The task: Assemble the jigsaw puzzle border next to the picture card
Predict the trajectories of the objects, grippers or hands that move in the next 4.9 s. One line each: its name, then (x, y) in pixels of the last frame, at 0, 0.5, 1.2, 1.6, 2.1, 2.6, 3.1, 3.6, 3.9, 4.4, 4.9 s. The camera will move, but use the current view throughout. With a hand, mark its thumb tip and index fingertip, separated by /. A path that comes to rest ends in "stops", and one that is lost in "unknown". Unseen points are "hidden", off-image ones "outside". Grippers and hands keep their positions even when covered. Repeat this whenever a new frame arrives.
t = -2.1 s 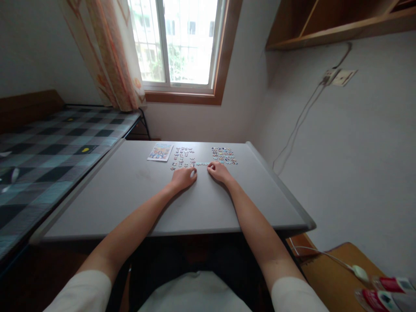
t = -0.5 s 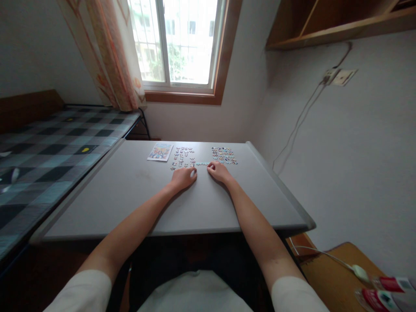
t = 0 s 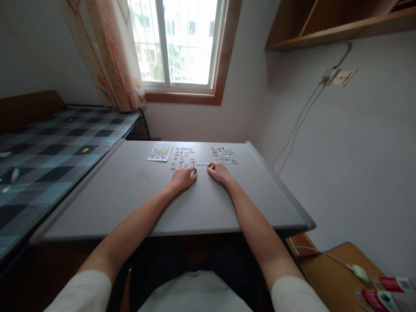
small multicolored puzzle piece: (172, 169) (172, 169) (172, 168) (172, 168) (173, 168) (181, 161) (175, 165) stops
left hand: (196, 174)/(196, 171) (179, 161)/(179, 157) (173, 169)/(170, 168) (173, 170)/(171, 169) (173, 168)/(171, 167) (182, 162)/(177, 164) (176, 165)/(172, 169) (174, 166)/(171, 171) stops
right hand: (209, 169)/(208, 169) (209, 169)/(208, 169) (209, 169)/(208, 169) (209, 169)/(208, 169) (209, 169)/(208, 169) (208, 169)/(207, 169) (198, 145)/(196, 146) (193, 138)/(192, 138) (191, 144)/(190, 144) (191, 149)/(188, 150) (193, 148)/(190, 148)

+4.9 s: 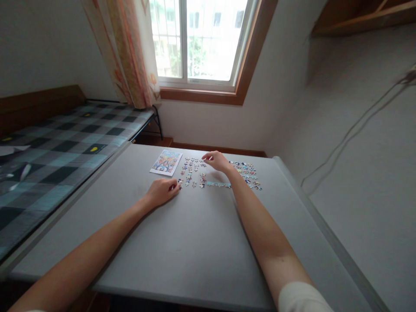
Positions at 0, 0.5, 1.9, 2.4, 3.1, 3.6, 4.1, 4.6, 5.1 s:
left hand: (179, 185)/(173, 191) (179, 185)/(174, 191) (180, 189)/(181, 188) stops

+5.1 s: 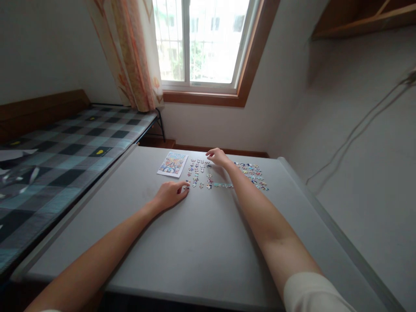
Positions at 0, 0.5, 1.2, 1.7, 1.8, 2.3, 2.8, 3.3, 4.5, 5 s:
small multicolored puzzle piece: (208, 161) (207, 160) (198, 157) (195, 179) (196, 182) (197, 190) (197, 187) (196, 187) (200, 156) (200, 159)
left hand: (188, 190)/(189, 187) (188, 190)/(189, 188) (187, 190)/(189, 188) (190, 186)/(191, 177) (191, 188)/(193, 179) (192, 192)/(195, 187) (191, 189)/(192, 184) (191, 189)/(193, 186) stops
right hand: (208, 158)/(206, 157) (207, 161)/(206, 159) (198, 157)/(197, 156) (197, 181)/(195, 177) (196, 185)/(194, 180) (196, 193)/(197, 189) (198, 188)/(197, 186) (197, 189)/(196, 186) (200, 156)/(201, 156) (199, 159)/(199, 158)

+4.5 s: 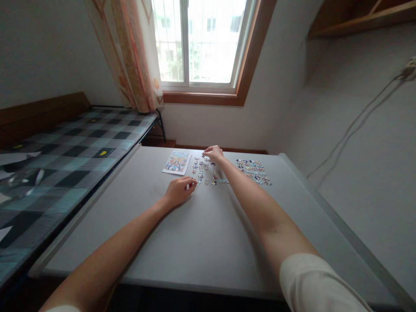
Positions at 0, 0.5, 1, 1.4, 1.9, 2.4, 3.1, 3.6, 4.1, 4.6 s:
small multicolored puzzle piece: (203, 154) (203, 157) (206, 156) (211, 160) stops
left hand: (194, 185)/(196, 186) (195, 186)/(198, 186) (193, 184)/(188, 192) (192, 184)/(187, 188) (192, 185)/(188, 184) stops
right hand: (203, 154)/(204, 154) (202, 157)/(202, 156) (205, 153)/(205, 154) (219, 165)/(217, 167) (215, 186)/(222, 196) (214, 188)/(221, 196) (214, 188)/(220, 196) (214, 188)/(220, 196) (214, 188)/(220, 195) (214, 185)/(218, 193)

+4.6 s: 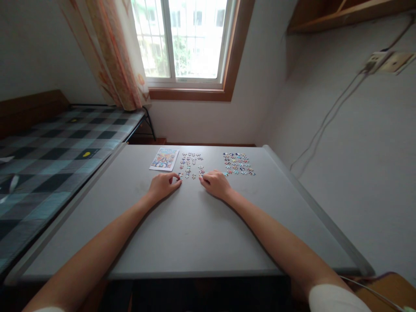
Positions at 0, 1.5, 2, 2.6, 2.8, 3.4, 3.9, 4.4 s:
left hand: (181, 181)/(178, 180) (201, 174)/(202, 174) (203, 185)/(204, 178) stops
right hand: (200, 178)/(205, 186) (212, 175)/(210, 174) (209, 181)/(208, 175) (208, 180)/(207, 180) (208, 180)/(207, 180) (209, 179)/(208, 180) (209, 177)/(207, 176) (208, 181)/(204, 180)

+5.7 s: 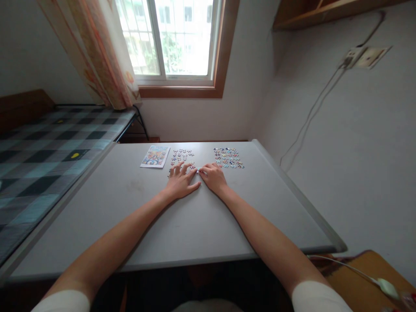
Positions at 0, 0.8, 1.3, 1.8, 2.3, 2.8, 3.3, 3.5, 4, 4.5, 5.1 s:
left hand: (200, 183)/(198, 171) (199, 183)/(199, 171) (199, 183)/(199, 173) (199, 183)/(201, 173) (199, 183)/(201, 174) (198, 182)/(200, 172) (197, 182)/(197, 179) stops
right hand: (200, 172)/(199, 173) (200, 172)/(198, 173) (202, 173)/(200, 173) (201, 172)/(201, 173) (200, 172)/(201, 173) (201, 173)/(201, 174) (200, 174)/(200, 172) (199, 174)/(199, 170) (199, 175)/(200, 169) (198, 175)/(198, 170) (216, 168)/(213, 163)

